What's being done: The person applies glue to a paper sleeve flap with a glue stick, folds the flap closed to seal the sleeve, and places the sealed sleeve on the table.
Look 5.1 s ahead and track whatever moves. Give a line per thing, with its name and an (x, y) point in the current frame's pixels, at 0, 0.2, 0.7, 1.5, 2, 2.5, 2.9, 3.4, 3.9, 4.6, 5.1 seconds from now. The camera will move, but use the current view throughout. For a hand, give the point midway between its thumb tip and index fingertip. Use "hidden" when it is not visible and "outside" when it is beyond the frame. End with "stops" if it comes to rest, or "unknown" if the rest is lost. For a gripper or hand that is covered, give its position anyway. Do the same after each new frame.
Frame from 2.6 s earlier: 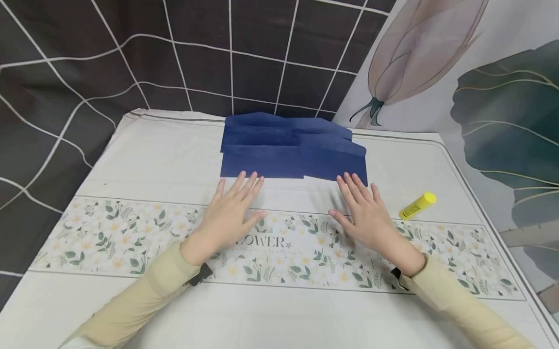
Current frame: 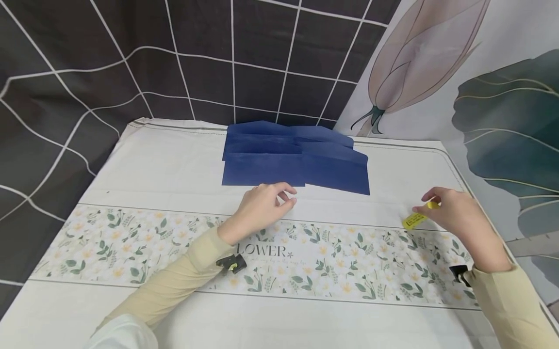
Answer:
yellow glue stick: (417, 218) (417, 218) (402, 208) (339, 196) (325, 197) (324, 199) (325, 202) (322, 205) (316, 205) (318, 208) (318, 210)
yellow glue stick cap: (431, 207) (432, 207) (418, 199) (356, 184) (340, 186) (338, 189) (338, 193) (336, 198) (335, 204) (340, 206) (341, 207)
left hand: (300, 197) (300, 197) (305, 197) (328, 198) (330, 201) (330, 203) (329, 206) (330, 211) (323, 205) (326, 209) (324, 212)
right hand: (426, 208) (428, 210) (414, 202) (351, 186) (336, 188) (335, 189) (335, 192) (332, 196) (334, 207) (343, 209) (343, 212)

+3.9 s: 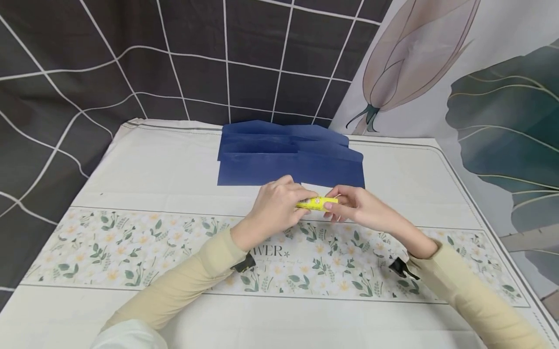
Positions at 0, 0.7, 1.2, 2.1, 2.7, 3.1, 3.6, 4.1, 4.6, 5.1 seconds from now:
yellow glue stick: (312, 204) (314, 206) (314, 209) (311, 216) (303, 211) (285, 203) (277, 206) (271, 206) (273, 202) (279, 203)
yellow glue stick cap: (331, 203) (335, 205) (336, 206) (339, 214) (348, 209) (370, 196) (384, 195) (395, 212) (401, 226) (400, 228)
left hand: (318, 204) (321, 207) (319, 210) (319, 220) (307, 214) (291, 206) (283, 209) (278, 207) (281, 202) (285, 199)
right hand: (330, 205) (338, 208) (339, 210) (340, 221) (349, 215) (375, 200) (387, 197) (397, 213) (404, 231) (404, 228)

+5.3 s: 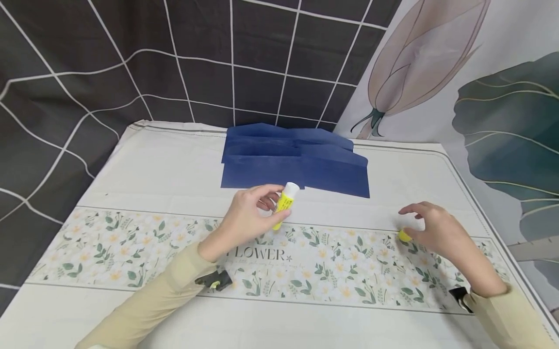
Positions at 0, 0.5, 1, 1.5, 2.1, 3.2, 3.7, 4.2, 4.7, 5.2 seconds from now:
yellow glue stick: (285, 205) (291, 195) (304, 189) (307, 188) (307, 194) (306, 197) (305, 194) (307, 195) (309, 194) (313, 193)
left hand: (290, 200) (298, 196) (304, 188) (305, 189) (306, 195) (305, 197) (305, 196) (308, 195) (310, 196) (313, 193)
right hand: (407, 223) (365, 202) (326, 201) (327, 198) (325, 207) (325, 208) (328, 203) (331, 204) (331, 202) (332, 199)

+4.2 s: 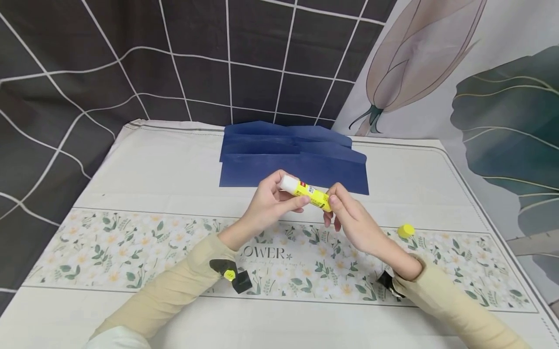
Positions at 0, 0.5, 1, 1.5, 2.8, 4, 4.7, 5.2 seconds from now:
yellow glue stick: (307, 193) (309, 192) (312, 191) (320, 186) (330, 195) (331, 197) (333, 194) (334, 188)
left hand: (307, 194) (310, 195) (312, 191) (293, 178) (235, 143) (226, 145) stops
right hand: (331, 202) (331, 200) (332, 197) (339, 194) (347, 199) (347, 202) (348, 199) (348, 192)

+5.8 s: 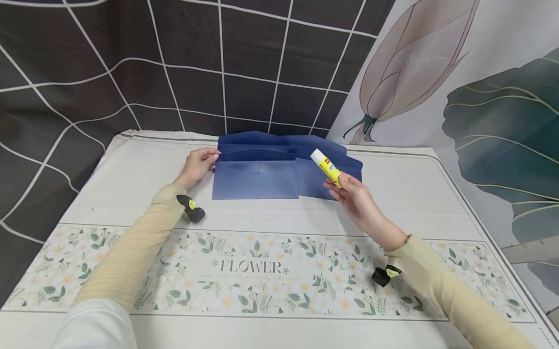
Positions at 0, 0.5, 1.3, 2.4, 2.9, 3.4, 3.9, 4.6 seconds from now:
yellow glue stick: (328, 168) (321, 169) (319, 173) (323, 168) (333, 175) (342, 190) (346, 195) (339, 208)
dark blue paper sleeve: (255, 176) (255, 176) (253, 175) (252, 180) (264, 193) (281, 223) (289, 242) (292, 246)
left hand: (220, 154) (221, 154) (220, 150) (217, 150) (229, 163) (246, 190) (254, 209) (257, 219)
right hand: (340, 175) (333, 174) (331, 177) (337, 171) (350, 175) (361, 188) (364, 194) (357, 201)

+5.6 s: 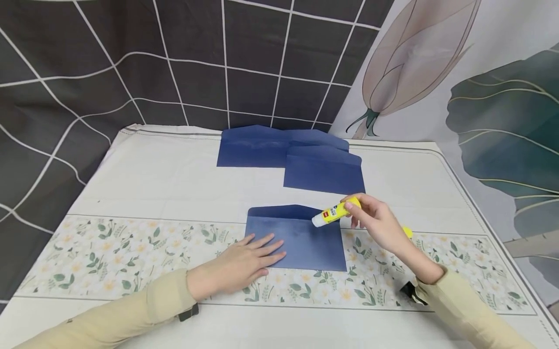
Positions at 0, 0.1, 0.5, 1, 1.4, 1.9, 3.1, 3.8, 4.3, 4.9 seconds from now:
yellow glue stick: (335, 212) (337, 211) (338, 219) (339, 217) (339, 218) (342, 218) (345, 221) (327, 214) (319, 215) (305, 213)
right hand: (348, 206) (348, 206) (344, 214) (341, 214) (341, 217) (342, 219) (347, 220) (329, 215) (320, 213) (305, 212)

